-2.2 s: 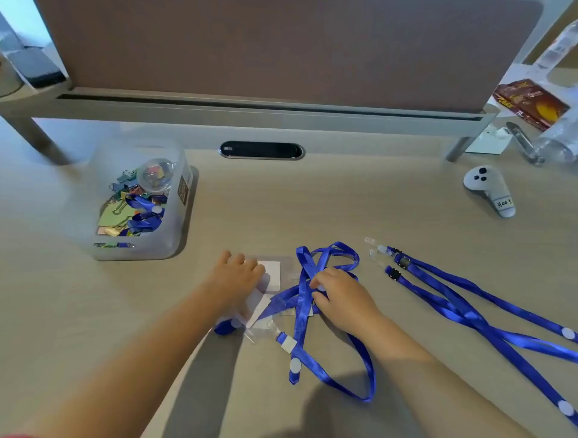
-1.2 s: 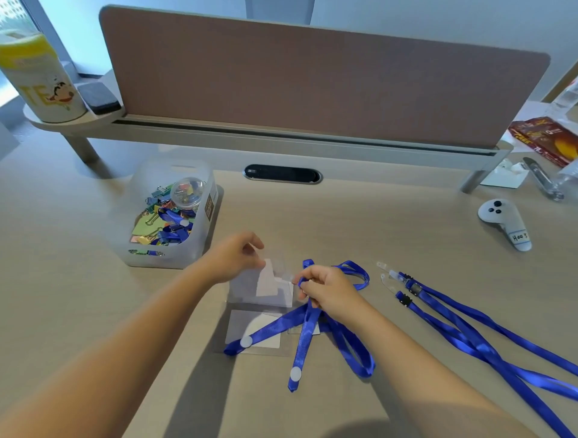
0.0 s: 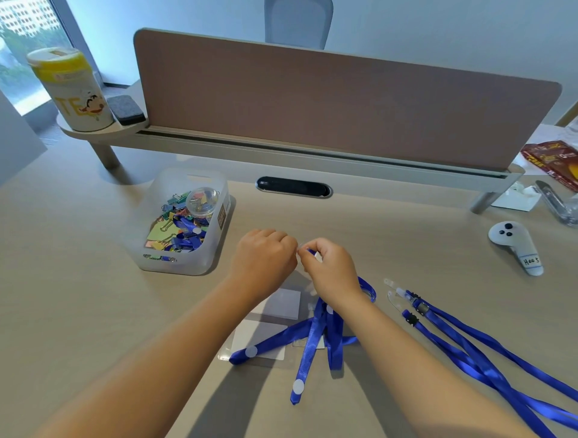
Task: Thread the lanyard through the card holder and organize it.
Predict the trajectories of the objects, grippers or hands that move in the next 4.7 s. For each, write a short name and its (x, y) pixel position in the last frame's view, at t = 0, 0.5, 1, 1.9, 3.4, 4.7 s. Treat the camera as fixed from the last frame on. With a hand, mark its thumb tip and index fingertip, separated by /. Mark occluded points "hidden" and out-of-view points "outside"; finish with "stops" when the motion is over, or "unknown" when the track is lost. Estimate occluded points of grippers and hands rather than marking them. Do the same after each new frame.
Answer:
clear card holder: (287, 283) (298, 283) (309, 283) (302, 298) (251, 345) (239, 304)
blue lanyard with white clasp: (335, 330) (333, 328) (340, 320) (338, 351) (317, 418) (330, 406)
left hand: (287, 259)/(281, 268) (302, 242)/(295, 254) (295, 241)/(303, 244) (288, 261)/(298, 265) (267, 309)/(264, 297) (236, 306)/(241, 283)
right hand: (299, 242)/(295, 250) (303, 241)/(298, 252) (301, 235)/(305, 249) (299, 268)/(297, 272) (268, 312)/(265, 322) (278, 310)/(278, 331)

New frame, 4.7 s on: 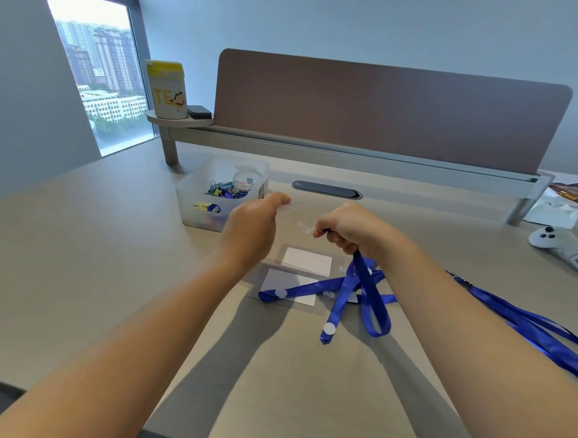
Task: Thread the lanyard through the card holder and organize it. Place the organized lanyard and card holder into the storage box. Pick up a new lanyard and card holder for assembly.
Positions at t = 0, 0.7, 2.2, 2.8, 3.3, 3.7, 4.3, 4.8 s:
clear card holder: (282, 210) (271, 275) (284, 242) (180, 189) (172, 193) (193, 183) (391, 255) (410, 244)
blue lanyard with white clasp: (371, 296) (388, 341) (361, 283) (242, 144) (226, 190) (230, 193) (230, 193) hidden
blue lanyard with black buckle: (528, 330) (528, 330) (528, 330) (528, 330) (528, 330) (528, 330) (528, 330) outside
left hand: (280, 207)/(286, 192) (313, 272)/(330, 256) (272, 241)/(285, 225) (167, 177)/(179, 169) (163, 174)/(165, 163) (188, 169)/(187, 155) (382, 242)/(400, 240) (405, 234)/(418, 234)
right hand: (316, 228)/(316, 239) (376, 284)/(369, 284) (365, 248)/(361, 258) (260, 123)/(256, 124) (244, 179)/(238, 182) (268, 165)/(259, 160) (471, 287)/(457, 286) (459, 273)/(455, 283)

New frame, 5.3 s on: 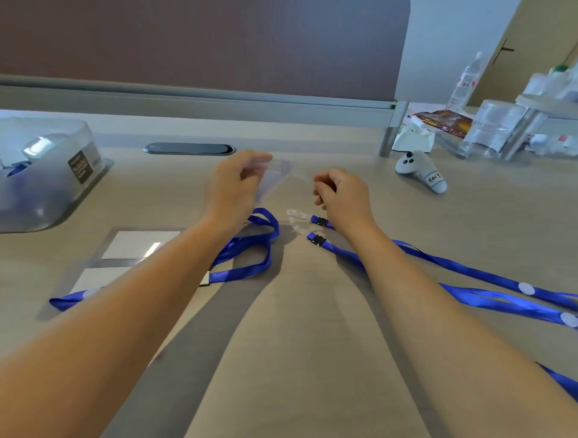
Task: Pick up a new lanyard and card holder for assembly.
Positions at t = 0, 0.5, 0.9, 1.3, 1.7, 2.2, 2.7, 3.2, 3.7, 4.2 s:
clear card holder: (271, 181) (275, 179) (274, 171) (263, 200) (251, 203) (235, 207) (223, 200) (228, 200) (198, 171) (135, 149)
blue lanyard with black buckle: (443, 294) (362, 282) (359, 301) (350, 303) (335, 310) (316, 287) (299, 264) (288, 265) (284, 267) (296, 243)
left hand: (254, 166)/(267, 149) (257, 161)/(260, 158) (253, 167)/(260, 160) (254, 168)/(263, 146) (234, 165)/(250, 167) (236, 161)/(244, 154) (222, 163)/(229, 166) (218, 156)/(224, 164) (197, 170)/(218, 219) (165, 160)/(169, 162)
right hand: (321, 179)/(311, 180) (293, 178)/(292, 185) (282, 180)/(283, 188) (274, 168)/(271, 175) (257, 152)/(259, 183) (248, 171)/(240, 184) (224, 170)/(221, 177) (219, 158)/(216, 167) (215, 150)/(206, 156) (247, 190)/(243, 178)

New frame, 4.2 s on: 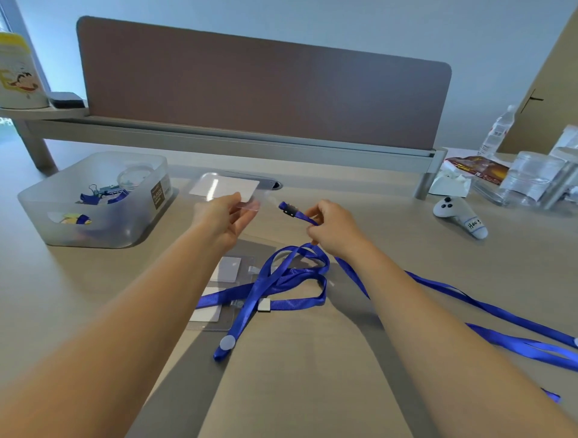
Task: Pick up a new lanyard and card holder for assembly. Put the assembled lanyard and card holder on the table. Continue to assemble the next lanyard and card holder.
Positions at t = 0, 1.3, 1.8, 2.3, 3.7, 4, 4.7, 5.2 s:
clear card holder: (226, 188) (205, 150) (222, 189) (224, 200) (209, 207) stops
blue lanyard with black buckle: (357, 278) (328, 149) (332, 194) (326, 200) (322, 211) stops
clear card holder: (228, 269) (228, 269) (228, 269) (228, 269) (206, 261) (199, 247) (206, 226) (220, 229)
blue lanyard with white clasp: (264, 282) (264, 282) (264, 282) (264, 282) (269, 280) (274, 270) (294, 275) (291, 269)
left hand: (243, 197)/(247, 198) (221, 165)/(218, 164) (229, 201)/(222, 201) (231, 203)/(224, 202) (235, 260)/(222, 247) (227, 215)/(227, 220) (212, 196)/(208, 186) (234, 198)/(231, 190)
right hand: (307, 226)/(302, 215) (374, 153)/(373, 149) (363, 201)/(365, 196) (343, 213)/(343, 210) (276, 238)/(272, 231) (262, 229)/(259, 217) (246, 217)/(245, 225) (238, 201)/(233, 206)

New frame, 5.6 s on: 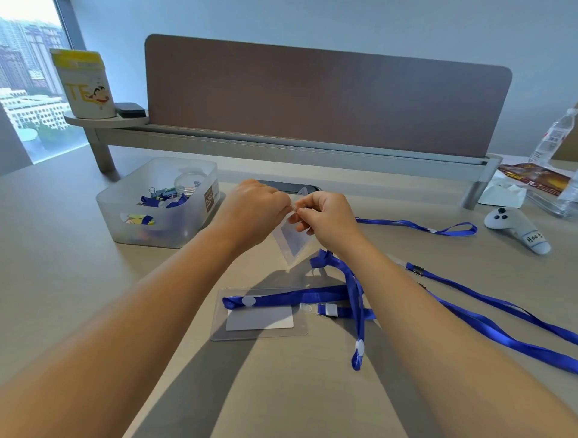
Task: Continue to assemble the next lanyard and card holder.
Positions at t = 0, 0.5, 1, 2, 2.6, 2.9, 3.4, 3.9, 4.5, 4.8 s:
clear card holder: (292, 237) (286, 243) (277, 246) (271, 212) (271, 195) (250, 207) (217, 227) (221, 249) (240, 205) (155, 174)
blue lanyard with white clasp: (348, 275) (347, 281) (336, 273) (304, 268) (316, 273) (319, 277) (356, 287) (344, 272) (322, 226) (238, 178)
left hand: (269, 227)/(269, 218) (270, 231)/(265, 221) (277, 213)/(267, 218) (267, 184)/(270, 169) (262, 204)/(263, 196) (247, 200)/(253, 198) (263, 241)/(280, 233) (284, 259)/(300, 243) (227, 200)/(238, 184) (141, 166)/(151, 153)
right hand: (299, 202)/(290, 204) (295, 197)/(287, 203) (285, 199)/(280, 206) (280, 180)/(274, 187) (286, 204)/(286, 211) (291, 212)/(291, 221) (352, 252)/(343, 242) (356, 303)/(352, 297) (319, 207)/(321, 197) (231, 150)/(236, 144)

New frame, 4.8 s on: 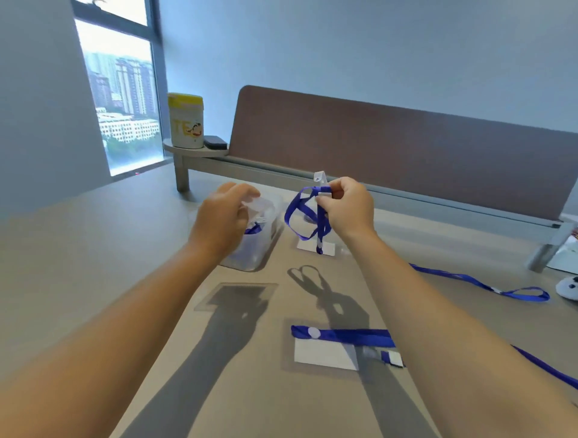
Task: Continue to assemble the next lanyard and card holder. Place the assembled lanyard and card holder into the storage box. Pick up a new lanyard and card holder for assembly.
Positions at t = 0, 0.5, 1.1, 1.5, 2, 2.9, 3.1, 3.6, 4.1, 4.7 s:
clear card holder: (253, 208) (174, 224) (279, 237) (427, 298) (429, 294) (433, 289) (435, 296) (429, 288) (439, 302) (438, 281)
blue lanyard with white clasp: (309, 215) (243, 216) (223, 216) stops
blue lanyard with black buckle: outside outside outside outside outside (539, 402) (536, 400) (548, 414) (552, 418) (539, 421)
left hand: (245, 200)/(252, 190) (168, 187)/(170, 173) (282, 209)/(286, 203) (413, 296)/(429, 296) (429, 299)/(439, 298) (419, 265)/(421, 265) (422, 268)/(422, 262) (419, 264)/(417, 256) (424, 262)/(429, 244) (423, 273)/(425, 272)
right hand: (319, 193)/(321, 188) (245, 194)/(245, 191) (364, 238)/(354, 235) (535, 352)/(514, 344) (475, 343)/(479, 347) (472, 274)/(460, 273) (458, 266)/(448, 276) (448, 274)/(457, 293) (450, 268)/(451, 280) (440, 269)/(441, 287)

